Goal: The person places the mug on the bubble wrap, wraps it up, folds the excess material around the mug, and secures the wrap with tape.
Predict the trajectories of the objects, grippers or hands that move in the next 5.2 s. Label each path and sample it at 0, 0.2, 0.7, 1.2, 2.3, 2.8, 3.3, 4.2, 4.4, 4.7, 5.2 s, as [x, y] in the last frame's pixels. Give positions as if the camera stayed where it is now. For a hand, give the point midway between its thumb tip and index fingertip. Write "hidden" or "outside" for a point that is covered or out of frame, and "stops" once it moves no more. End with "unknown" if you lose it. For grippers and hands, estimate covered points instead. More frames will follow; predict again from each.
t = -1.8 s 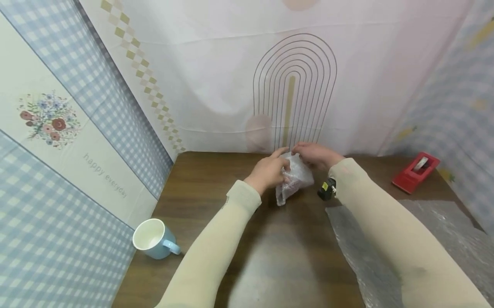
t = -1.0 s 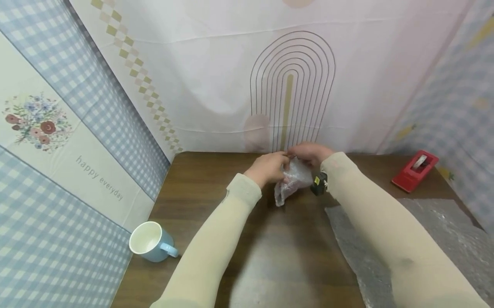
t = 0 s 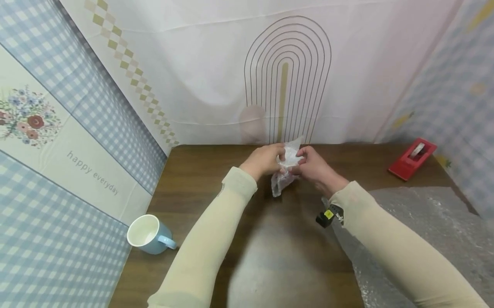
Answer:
bubble-wrapped mug bundle: [288, 164] [287, 164] [287, 164] [290, 167] [287, 164] [288, 164] [292, 163] [267, 160] [254, 159] [235, 159] [234, 160]
left hand: [285, 167] [284, 167] [284, 166] [284, 169] [286, 167] [280, 165] [285, 162] [261, 162] [247, 161] [231, 161] [240, 159]
right hand: [294, 164] [293, 169] [293, 172] [298, 148] [299, 160] [301, 165] [306, 165] [277, 165] [262, 165] [246, 164] [256, 175]

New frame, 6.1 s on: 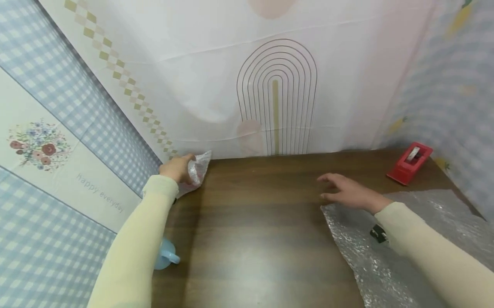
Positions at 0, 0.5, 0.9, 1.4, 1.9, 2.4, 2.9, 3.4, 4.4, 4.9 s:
bubble-wrapped mug bundle: [194, 173] [191, 173] [190, 172] [191, 171] [193, 167] [181, 174] stops
bubble wrap sheet: [409, 248] [409, 248] [396, 248] [383, 248] [351, 234] [326, 220] [313, 209] [297, 199] [293, 191] [291, 191]
left hand: [198, 171] [192, 170] [192, 168] [193, 171] [203, 168] [244, 178] [273, 199] [274, 203] [267, 195] [267, 195]
right hand: [321, 187] [389, 217] unknown

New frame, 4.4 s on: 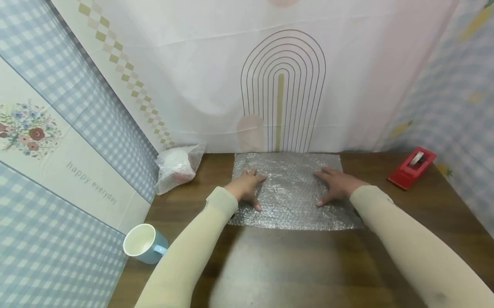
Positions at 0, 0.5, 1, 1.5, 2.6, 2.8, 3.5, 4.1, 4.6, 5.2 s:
light blue mug: [145, 244] [145, 244] [145, 244] [167, 254] [173, 244] [179, 237] [224, 217] [261, 201] [281, 191] [301, 175]
left hand: [265, 192] [265, 192] [220, 191] [161, 229] [161, 235] [166, 228] [199, 208] [237, 196] [265, 186] [295, 172]

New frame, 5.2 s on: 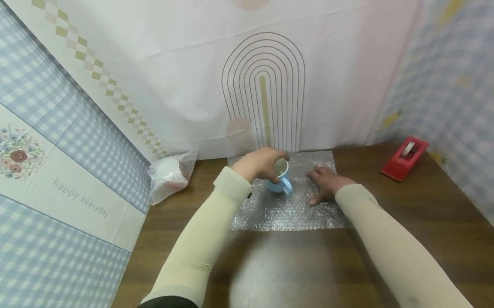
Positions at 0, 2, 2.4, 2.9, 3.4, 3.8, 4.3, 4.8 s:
bubble wrap sheet: [286, 198] [287, 197] [285, 197] [278, 200] [276, 201] [276, 202] [277, 202] [273, 199]
left hand: [285, 172] [287, 168] [287, 166] [282, 159] [286, 165] [286, 166] [276, 168] [224, 199]
right hand: [309, 187] [331, 154] [323, 153] [291, 153] [284, 164] [291, 159] stops

